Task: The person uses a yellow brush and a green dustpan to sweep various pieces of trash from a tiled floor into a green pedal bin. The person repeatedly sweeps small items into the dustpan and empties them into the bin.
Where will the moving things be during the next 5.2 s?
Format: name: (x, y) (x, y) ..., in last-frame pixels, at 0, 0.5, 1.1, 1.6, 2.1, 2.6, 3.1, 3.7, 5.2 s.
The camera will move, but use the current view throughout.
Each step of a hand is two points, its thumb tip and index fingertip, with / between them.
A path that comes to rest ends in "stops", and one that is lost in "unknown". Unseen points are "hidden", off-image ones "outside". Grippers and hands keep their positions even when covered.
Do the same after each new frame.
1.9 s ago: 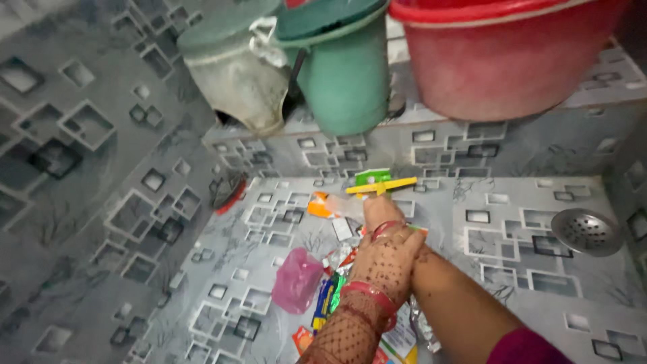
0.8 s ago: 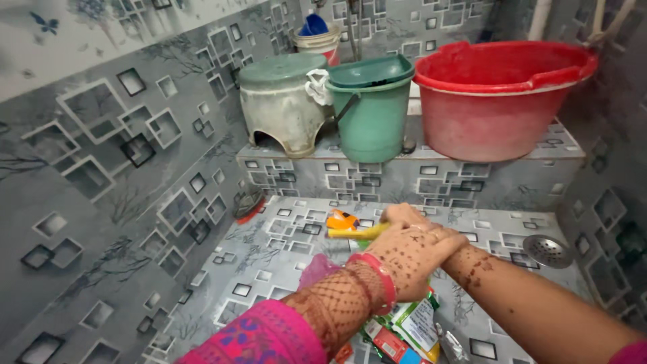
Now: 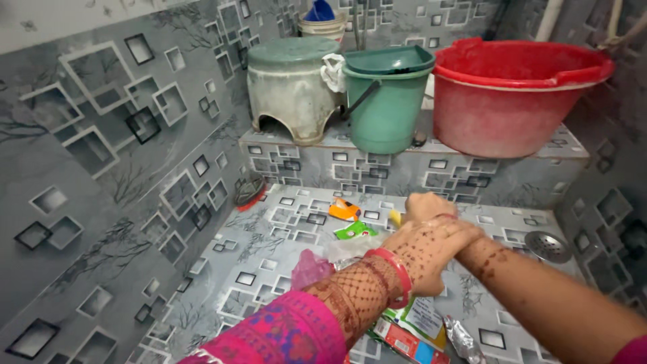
yellow squeegee brush: (395, 217) (430, 329) (459, 298) (415, 339) (326, 354) (337, 301) (223, 256) (265, 239) (282, 206)
white and green packet: (421, 317) (409, 320) hidden hidden hidden hidden (374, 276) stops
small red-orange wrapper: (332, 339) (332, 339) (332, 339) (332, 339) (332, 339) hidden hidden (277, 261) (303, 223)
left hand: (433, 276)/(478, 232) (417, 295)/(463, 254) (432, 275)/(471, 227) (398, 297)/(435, 254) (373, 279)/(395, 253) (340, 259)/(369, 227) (281, 236)/(289, 227) (293, 217)/(297, 188) (308, 211)/(313, 188)
right hand: (405, 223)/(417, 217) (409, 267)/(414, 261) (428, 239)/(434, 236) (389, 266)/(391, 265) (368, 259)/(368, 261) (311, 209)/(304, 214) (268, 234)/(264, 237) (314, 216)/(316, 217) (317, 215)/(318, 213)

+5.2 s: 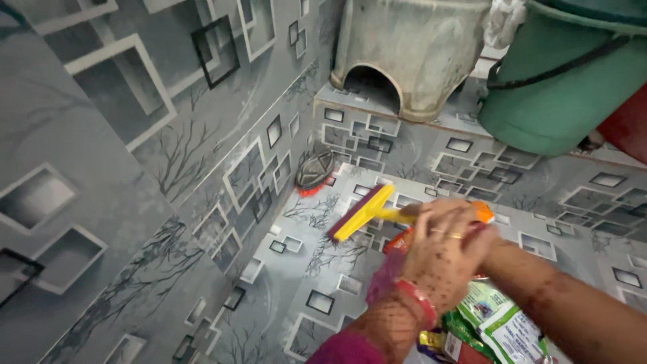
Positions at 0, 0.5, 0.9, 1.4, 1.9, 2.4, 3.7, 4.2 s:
yellow squeegee brush: (368, 211) (422, 203) (431, 236) (504, 205) (562, 229) (505, 247) (418, 238) (490, 270)
pink plastic bag: (385, 278) (385, 278) (385, 278) (385, 278) (385, 278) (385, 278) (385, 278) (503, 355)
small red-orange wrapper: (398, 242) (398, 242) (398, 242) (398, 242) (398, 242) (398, 242) (473, 273) outside
left hand: (472, 261)/(493, 229) (473, 282)/(503, 232) (518, 309)/(563, 266) outside (570, 322)/(583, 279) (565, 284)/(569, 253) (441, 275)/(442, 245) (448, 271)/(455, 245)
right hand: (420, 234)/(419, 230) (448, 228)/(448, 223) (464, 256)/(462, 249) (579, 215)/(577, 208) (593, 238)/(590, 236) (524, 239)/(524, 226) (437, 250)/(431, 248) (549, 273)/(525, 262)

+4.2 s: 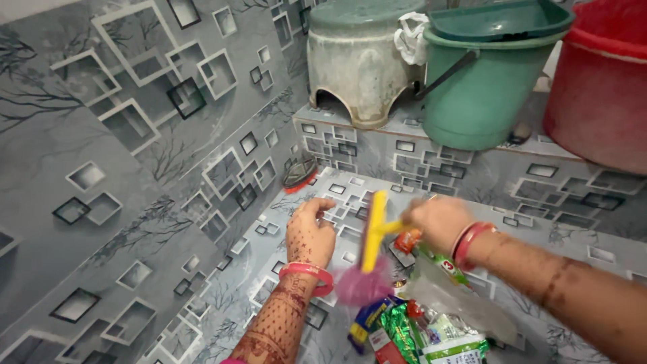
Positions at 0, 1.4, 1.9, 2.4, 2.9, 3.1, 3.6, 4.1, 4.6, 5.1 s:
yellow squeegee brush: (377, 231) (485, 317) (394, 316) (490, 249) (365, 231) (431, 222) (574, 210) (611, 264) (595, 245) hidden
pink plastic bag: (364, 285) (458, 265) (458, 265) (449, 217) (455, 220) (457, 220) (383, 204) stops
orange packet: (609, 237) (609, 237) (609, 237) (609, 237) (609, 237) (609, 237) (609, 237) (609, 237) (597, 232) (544, 225)
red and blue toothpaste box: (385, 348) (471, 274) (492, 266) (513, 259) (458, 246) (439, 241) stops
blue wrapper: (368, 321) (444, 257) (439, 202) stops
white and green packet: (455, 351) (528, 315) (496, 264) stops
left hand: (323, 223)/(330, 206) (374, 233)/(385, 218) (389, 227)/(400, 213) (396, 241)/(409, 227) (409, 250)/(421, 230) (485, 290)/(509, 233) outside outside outside outside
right hand: (421, 233)/(406, 225) (509, 261)/(498, 266) (449, 266)/(424, 265) (530, 206)/(522, 203) (407, 237)/(405, 230) (471, 212)/(468, 205) (630, 175)/(616, 173) (599, 233)/(594, 229) (566, 211)/(566, 207) (619, 203)/(615, 197)

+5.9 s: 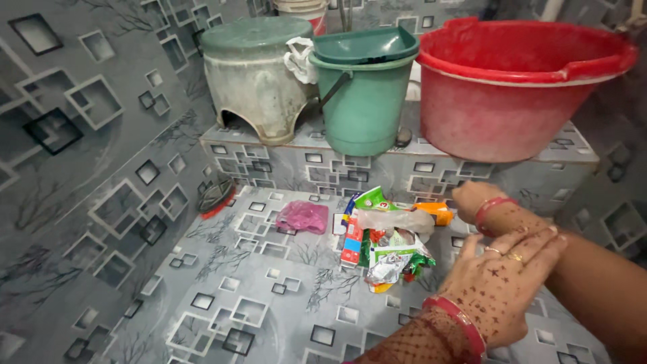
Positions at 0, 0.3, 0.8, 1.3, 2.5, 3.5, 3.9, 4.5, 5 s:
yellow squeegee brush: hidden hidden (342, 177) (286, 233) (352, 235) (351, 295) (365, 263) (383, 198) (373, 197)
pink plastic bag: (302, 217) (302, 217) (302, 217) (302, 217) (333, 196) (212, 184) stops
red and blue toothpaste box: (353, 242) (353, 242) (353, 242) hidden (368, 248) (393, 228) stops
left hand: (514, 305)/(559, 239) (504, 299)/(544, 237) (492, 238)/(533, 194) (367, 288)/(390, 252) (394, 284)/(420, 240) (330, 259)/(358, 234) (321, 248)/(345, 214) (294, 236)/(320, 209) (300, 240)/(326, 204)
right hand: (466, 206)/(464, 202) (443, 210)/(445, 207) (380, 133)/(381, 137) (323, 232)/(319, 225) (378, 207)/(376, 205) (374, 221)/(373, 221) (390, 226)/(387, 225) (408, 208)/(411, 200) (395, 225)/(399, 207)

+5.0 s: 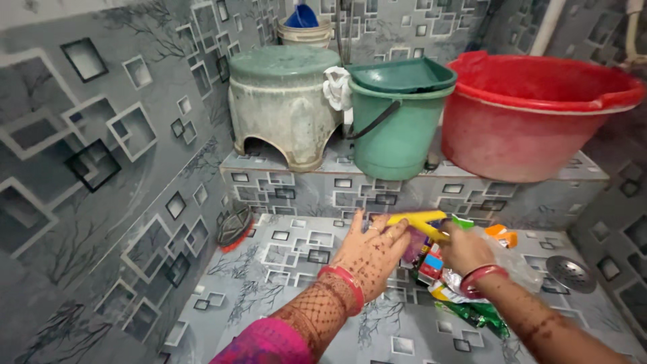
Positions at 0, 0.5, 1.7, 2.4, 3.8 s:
yellow squeegee brush: (418, 220) (392, 262) (327, 132) (338, 192) (220, 310)
green bucket bin: (396, 131) (396, 131) (395, 127) (396, 141) (274, 259)
dark green dustpan: (400, 76) (400, 76) (400, 71) (408, 87) (271, 208)
pink plastic bag: (412, 243) (411, 242) (397, 235) stops
left hand: (380, 272)/(404, 233) (390, 259)/(393, 225) (365, 120)/(353, 122) (345, 141)/(327, 138) (234, 230)/(218, 231)
right hand: (445, 248)/(445, 229) (408, 265)/(405, 259) (420, 108)/(415, 86) (415, 133)/(406, 126) (283, 255)/(271, 250)

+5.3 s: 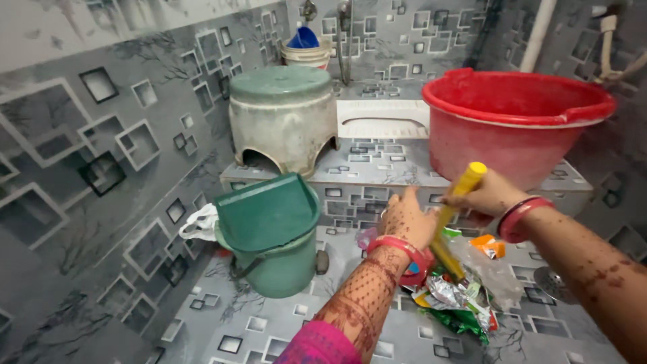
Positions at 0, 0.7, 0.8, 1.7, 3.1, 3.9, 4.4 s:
yellow squeegee brush: (448, 222) (440, 255) (431, 255) (422, 242) (459, 264) (444, 266) (414, 225)
bright green sachet: (451, 233) (451, 233) (416, 245) (407, 253) (388, 255) stops
clear plastic bag: (492, 275) (492, 275) (437, 276) (420, 282) stops
left hand: (437, 211)/(412, 189) (400, 240)/(387, 230) (401, 242)/(387, 232) (389, 233)/(381, 222) (327, 248)/(314, 223) (296, 249)/(293, 242) (287, 248)/(287, 240)
right hand: (446, 199)/(448, 200) (448, 267)/(449, 257) (440, 267)/(439, 259) (429, 254)/(426, 246) (445, 233)/(458, 232) (428, 245)/(441, 238) (408, 221)/(414, 212)

